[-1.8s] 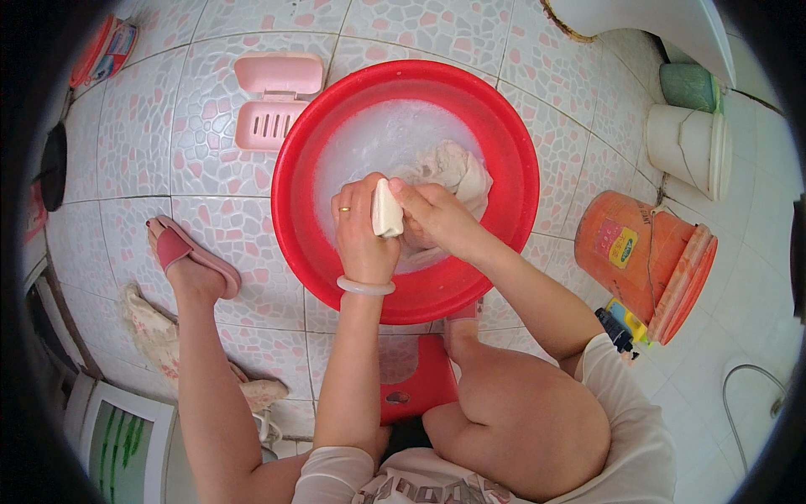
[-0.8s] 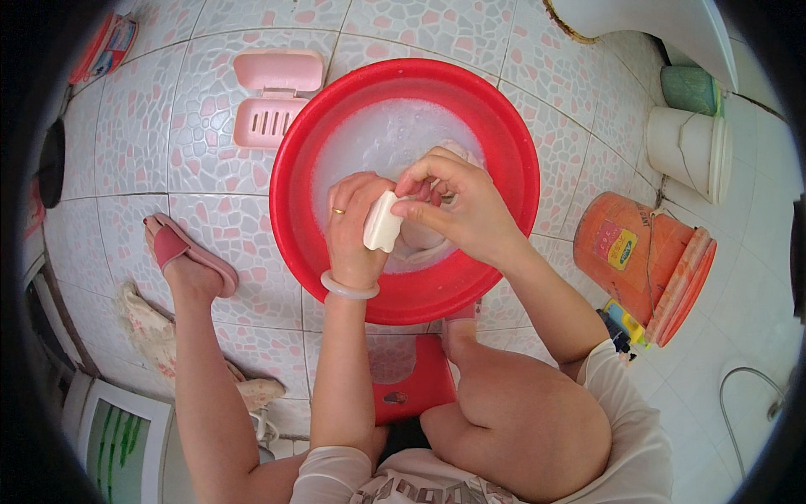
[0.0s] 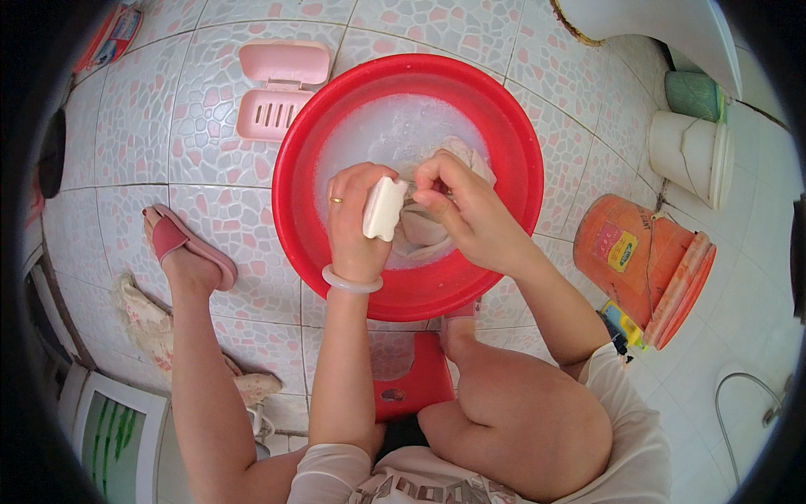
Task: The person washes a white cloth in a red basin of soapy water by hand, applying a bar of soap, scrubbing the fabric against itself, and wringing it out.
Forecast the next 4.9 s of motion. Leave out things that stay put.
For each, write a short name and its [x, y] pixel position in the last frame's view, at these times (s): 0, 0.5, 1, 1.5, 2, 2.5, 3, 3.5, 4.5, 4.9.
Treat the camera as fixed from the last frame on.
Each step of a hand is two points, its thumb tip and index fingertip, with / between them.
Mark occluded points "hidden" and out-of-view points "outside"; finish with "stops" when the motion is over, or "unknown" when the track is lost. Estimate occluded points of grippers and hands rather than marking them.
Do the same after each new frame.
white bar of soap: [384, 208] [382, 208] [377, 218] [378, 217] [381, 216] [377, 215] [381, 218] [387, 227] [381, 220] [389, 222]
left hand: [392, 200]/[389, 178] [405, 219]/[393, 160] [399, 227]/[396, 175] [399, 228]/[398, 178] [398, 230]/[399, 176] [394, 227]/[397, 171] [398, 227]/[403, 187] [402, 228]/[412, 202] [324, 171]/[403, 167] [328, 172]/[401, 170]
right hand: [421, 198]/[426, 190] [443, 132]/[443, 129] [409, 164]/[399, 149] [414, 174]/[407, 170] [427, 153]/[434, 161] [412, 169]/[408, 158] [406, 189]/[399, 175] [414, 182]/[409, 174] [421, 156]/[420, 148] [375, 182]/[374, 169]

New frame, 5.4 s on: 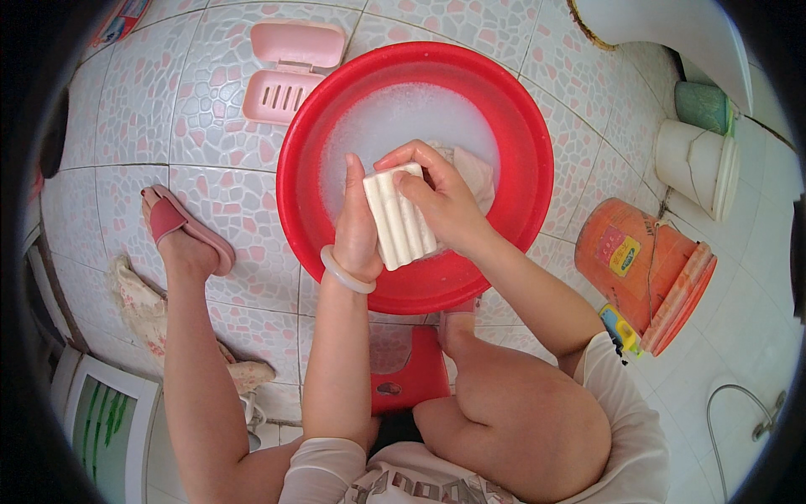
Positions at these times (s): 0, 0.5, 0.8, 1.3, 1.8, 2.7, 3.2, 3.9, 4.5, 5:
white bar of soap: [401, 217] [392, 216] [376, 195] [378, 196] [430, 189] [463, 188] [476, 179] [469, 182] [494, 183] [500, 211]
white cloth: [466, 179] [466, 179] [466, 179] [466, 179] [466, 179] [466, 179] [466, 179] [466, 179] [466, 179] [427, 194]
left hand: [343, 158]/[414, 167] [342, 161]/[414, 166] [329, 159]/[379, 145] [326, 156]/[385, 138] [403, 158]/[417, 142] [429, 180]/[440, 171] [456, 196]/[442, 161] [377, 173]/[377, 149] [371, 205]/[347, 190] [433, 209]/[400, 198]
right hand: [401, 180]/[386, 171] [428, 120]/[414, 127] [447, 106]/[434, 111] [433, 213]/[414, 197] [456, 164]/[428, 156] [457, 187]/[430, 142] [474, 177]/[477, 137] [469, 177]/[470, 144] [484, 166]/[482, 147] [491, 198]/[487, 178]

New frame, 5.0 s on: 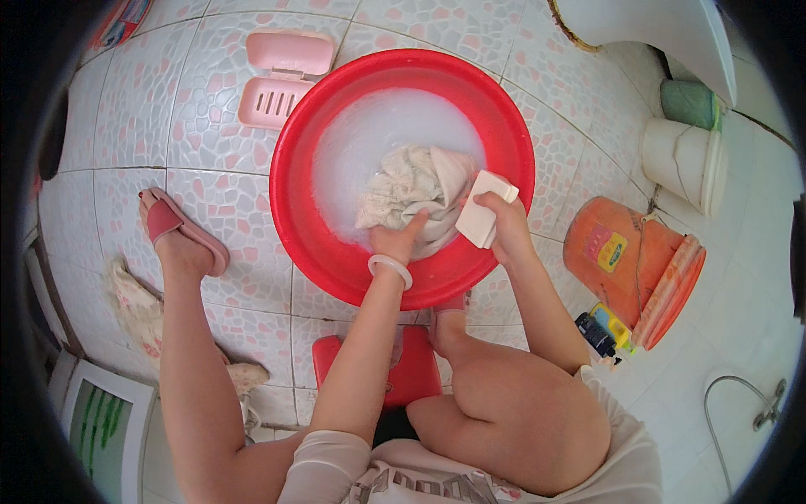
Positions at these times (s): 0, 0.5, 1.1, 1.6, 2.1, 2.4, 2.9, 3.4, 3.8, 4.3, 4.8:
white bar of soap: [486, 209] [464, 160] [421, 191] [457, 215] [412, 190] [407, 191] [435, 239] [407, 172] [417, 243] [458, 252] [461, 221]
white cloth: [416, 194] [424, 196] [406, 186] [400, 181] [388, 181] [389, 174] [386, 167] [374, 178] [384, 167] [385, 170] [377, 158]
left hand: [422, 209]/[390, 200] [423, 226]/[440, 210] [386, 208]/[413, 189] [361, 202]/[391, 178] [376, 205]/[407, 177] [378, 205]/[406, 180] [353, 190]/[380, 168] [383, 189]/[403, 171] [356, 185]/[381, 166] [351, 185]/[375, 162] [382, 191]/[358, 181]
right hand: [477, 197]/[473, 178] [450, 150]/[458, 131] [403, 207]/[412, 177] [447, 206]/[436, 178] [392, 181]/[397, 163] [387, 206]/[391, 172] [419, 258]/[411, 195] [391, 156]/[404, 140] [402, 229]/[409, 205] [466, 199]/[432, 211] [492, 172]/[425, 170]

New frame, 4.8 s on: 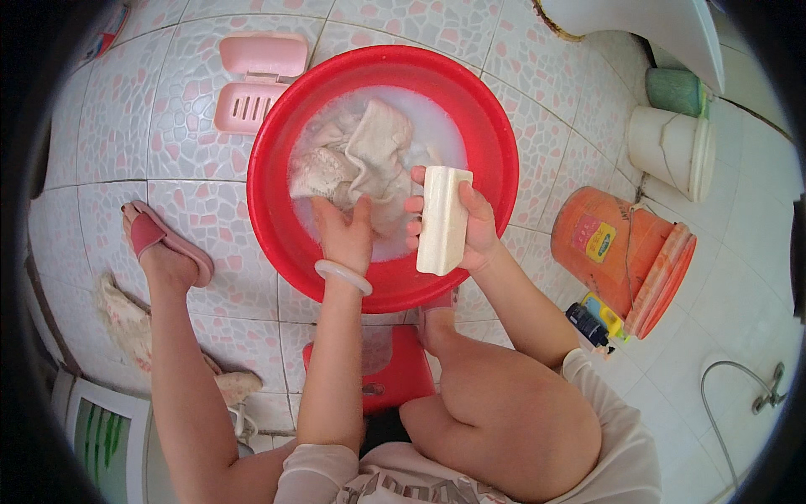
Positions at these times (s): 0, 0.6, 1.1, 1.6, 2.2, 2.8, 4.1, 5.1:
white bar of soap: [443, 219] [437, 210] [435, 210] [445, 204] [446, 207] [450, 203] [272, 87] [272, 87]
left hand: [362, 192]/[338, 183] [415, 193]/[409, 186] [392, 177]/[387, 179] [411, 197]/[411, 183] [414, 198]/[406, 190] [404, 191]/[402, 183] [375, 183]/[380, 183] [422, 182]/[426, 175]
right hand: [473, 168]/[405, 169] [435, 195]/[400, 161] [438, 200]/[398, 163] [450, 202]/[408, 155] [445, 211]/[405, 162] [456, 207]/[409, 158] [259, 61]/[220, 69] [443, 187]/[441, 185]

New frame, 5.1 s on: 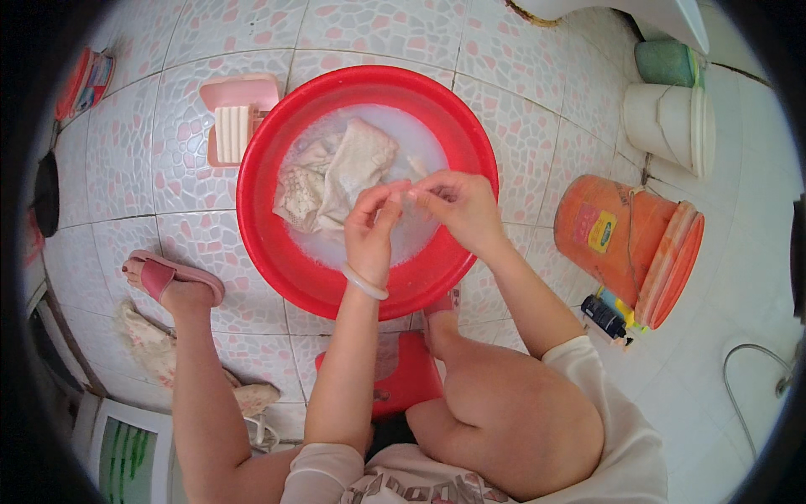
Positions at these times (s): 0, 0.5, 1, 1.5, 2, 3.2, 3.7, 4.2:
white cloth: [334, 174] [334, 174] [347, 177] [363, 200] [364, 197] [376, 156] [382, 196] [364, 322]
left hand: [396, 196]/[400, 188] [328, 204]/[321, 166] [337, 224]/[305, 199] [344, 188]/[375, 180] [344, 190]/[367, 179] [366, 211]/[355, 167] [401, 221]/[366, 205] [329, 228]/[391, 218]
right hand: [416, 198]/[416, 196] [380, 200]/[383, 143] [394, 214]/[379, 187] [347, 275]/[338, 254] [378, 160]/[392, 157] [411, 196]/[413, 177] [419, 216]/[408, 196] [370, 338]/[358, 318]

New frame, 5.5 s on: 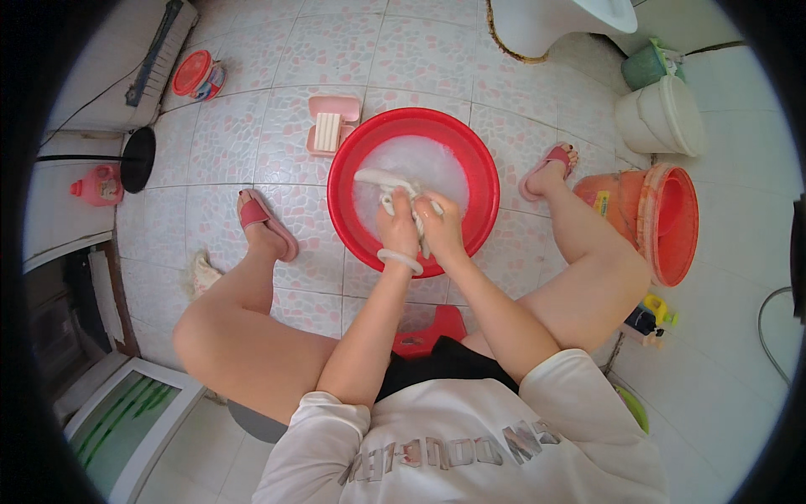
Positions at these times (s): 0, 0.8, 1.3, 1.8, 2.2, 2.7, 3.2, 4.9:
white cloth: [401, 197] [412, 177] [405, 189] [393, 194] [394, 185] [401, 175] [404, 208] [410, 198]
left hand: [400, 189]/[410, 192] [399, 192]/[386, 163] [390, 216]/[369, 203] [406, 239]/[385, 226] [392, 205]/[403, 211] [404, 197]/[427, 196] [416, 249]/[406, 244] [384, 205]/[361, 191]
right hand: [415, 203]/[414, 211] [465, 182]/[472, 177] [455, 202]/[450, 191] [432, 228]/[427, 204] [401, 230]/[407, 219] [405, 202]/[408, 208] [417, 175]/[438, 159] [445, 167]/[447, 156]

